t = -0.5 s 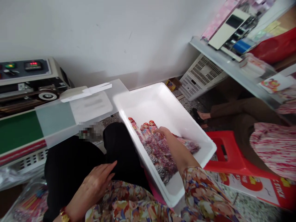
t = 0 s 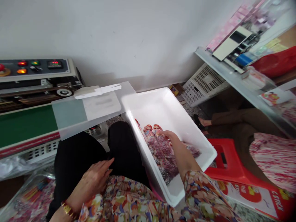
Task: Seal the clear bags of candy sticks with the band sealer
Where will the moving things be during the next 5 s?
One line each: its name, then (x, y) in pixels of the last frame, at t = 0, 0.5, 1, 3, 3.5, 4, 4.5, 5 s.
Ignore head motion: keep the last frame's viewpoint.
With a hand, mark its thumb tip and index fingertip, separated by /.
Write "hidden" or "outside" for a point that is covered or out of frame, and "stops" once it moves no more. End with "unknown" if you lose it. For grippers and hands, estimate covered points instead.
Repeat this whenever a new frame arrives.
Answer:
stack of clear candy bags: (156, 139) (154, 131) (98, 143) hidden hidden (92, 114) (99, 113) (99, 116)
left hand: (109, 170)/(114, 161) (130, 147)/(126, 129) (85, 149)/(80, 131) unknown
right hand: (159, 132)/(162, 135) (148, 124)/(147, 127) (79, 134)/(79, 138) unknown

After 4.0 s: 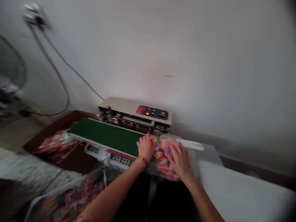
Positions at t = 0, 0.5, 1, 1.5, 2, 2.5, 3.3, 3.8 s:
stack of clear candy bags: (166, 160) (174, 164) (173, 167) stops
clear bag of candy sticks: hidden hidden (159, 149) (158, 153) (153, 161) (149, 163) (147, 165) (142, 167)
left hand: (155, 143)/(151, 137) (152, 152)/(157, 147) (152, 141)/(151, 141) (157, 141)/(153, 142) (154, 145)/(149, 147) (153, 148)/(147, 148) (143, 146)/(142, 149) (139, 150)/(140, 150)
right hand: (167, 152)/(167, 145) (174, 156)/(173, 148) (164, 143)/(163, 144) (162, 146)/(162, 148) (157, 152)/(156, 153) (153, 151)/(153, 153) (149, 152)/(149, 156) (145, 154)/(146, 155)

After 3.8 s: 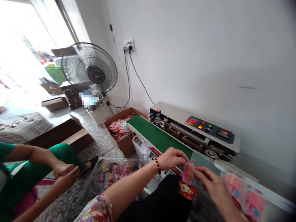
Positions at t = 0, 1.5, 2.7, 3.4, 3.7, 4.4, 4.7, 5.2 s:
stack of clear candy bags: (244, 197) (244, 197) (244, 197) (244, 197) (244, 197) (253, 218) outside outside
clear bag of candy sticks: (188, 181) (193, 187) (177, 190) (184, 193) (187, 193) (220, 179) (224, 187) (222, 182)
left hand: (188, 162)/(189, 163) (199, 180)/(196, 177) (186, 183)/(185, 181) (195, 188)/(190, 183) (197, 188)/(190, 182) (217, 168)/(215, 165) (218, 179)/(221, 174) (217, 177)/(222, 171)
right hand: (194, 170)/(192, 171) (210, 170)/(206, 172) unknown

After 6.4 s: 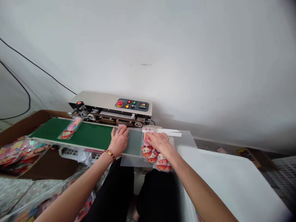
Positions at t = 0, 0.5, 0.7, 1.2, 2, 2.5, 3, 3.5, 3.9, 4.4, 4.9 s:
stack of clear candy bags: (156, 153) (156, 153) (156, 153) (156, 153) (156, 153) (156, 153) (156, 153) (156, 153) (156, 153) (160, 153) (163, 153)
clear bag of candy sticks: (122, 133) (80, 129) (80, 129) (80, 129) hidden hidden hidden hidden hidden hidden hidden
clear bag of candy sticks: hidden (141, 138) (129, 136) (92, 131) (92, 131) hidden hidden hidden hidden hidden hidden
clear bag of candy sticks: hidden hidden (148, 146) (142, 140) (89, 130) (89, 130) hidden hidden hidden hidden hidden
clear bag of candy sticks: hidden hidden hidden (154, 147) (136, 138) (100, 133) (100, 133) hidden hidden hidden hidden
clear bag of candy sticks: hidden hidden hidden hidden (154, 150) (150, 147) (147, 148) (147, 142) (147, 142) (137, 138) (99, 132)
left hand: (129, 136)/(133, 131) (142, 139)/(145, 132) (130, 136)/(134, 130) (143, 140)/(146, 132) (136, 140)/(139, 130) (150, 151)/(154, 141) (147, 151)/(151, 139) (148, 143)/(150, 134) (148, 145)/(150, 135) (136, 141)/(138, 133) (147, 150)/(151, 144)
right hand: (148, 140)/(148, 136) (153, 143)/(153, 139) (149, 141)/(149, 136) (153, 143)/(155, 140) (153, 143)/(155, 139) (158, 135)/(158, 133) (152, 131)/(151, 134) (151, 129)/(149, 128) (150, 130)/(147, 131) (161, 142)/(162, 141) (159, 132)/(158, 134)

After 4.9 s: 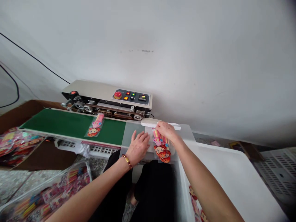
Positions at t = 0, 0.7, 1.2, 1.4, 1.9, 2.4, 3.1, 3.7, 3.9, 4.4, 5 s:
clear bag of candy sticks: (159, 142) (156, 143) (142, 147) (145, 144) (146, 145) (146, 144) (142, 145) (136, 152) (136, 152) (138, 150) (143, 135)
pink candy stick: hidden hidden hidden hidden hidden hidden hidden hidden (148, 140) (152, 125) (156, 123)
left hand: (146, 143)/(150, 137) (155, 130)/(152, 125) (152, 130)/(148, 131) (149, 130)/(149, 130) (148, 129)/(147, 125) (151, 130)/(149, 125) (149, 135)/(146, 135) (147, 141)/(145, 140) (148, 142)/(145, 141) (147, 136)/(144, 138) (145, 135)/(148, 128)
right hand: (158, 126)/(157, 128) (153, 124)/(155, 127) (150, 128)/(151, 130) (149, 126)/(150, 129) (148, 128)/(149, 130) (150, 128)/(152, 129) (152, 126)/(152, 128) (152, 131)/(156, 134) (152, 135)/(158, 136) (157, 120)/(158, 121) (162, 123)/(161, 126)

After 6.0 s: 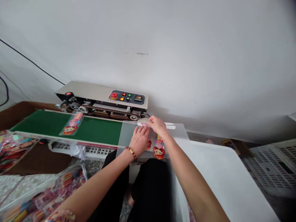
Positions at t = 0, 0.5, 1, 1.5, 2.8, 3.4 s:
clear bag of candy sticks: (148, 139) (136, 134) (119, 130) (81, 124) hidden hidden
clear bag of candy sticks: (159, 148) (159, 145) (149, 139) (135, 136) (117, 128) (48, 133)
pink candy stick: hidden hidden hidden hidden (151, 149) (69, 174)
left hand: (147, 137)/(150, 131) (138, 133)/(141, 129) (124, 130)/(128, 125) (137, 134)/(139, 127) (123, 134)/(125, 127) (72, 184)/(73, 182)
right hand: (150, 123)/(150, 122) (162, 132)/(163, 131) (152, 125)/(154, 125) (169, 131)/(167, 132) (150, 133)/(144, 138) (81, 167)/(86, 161)

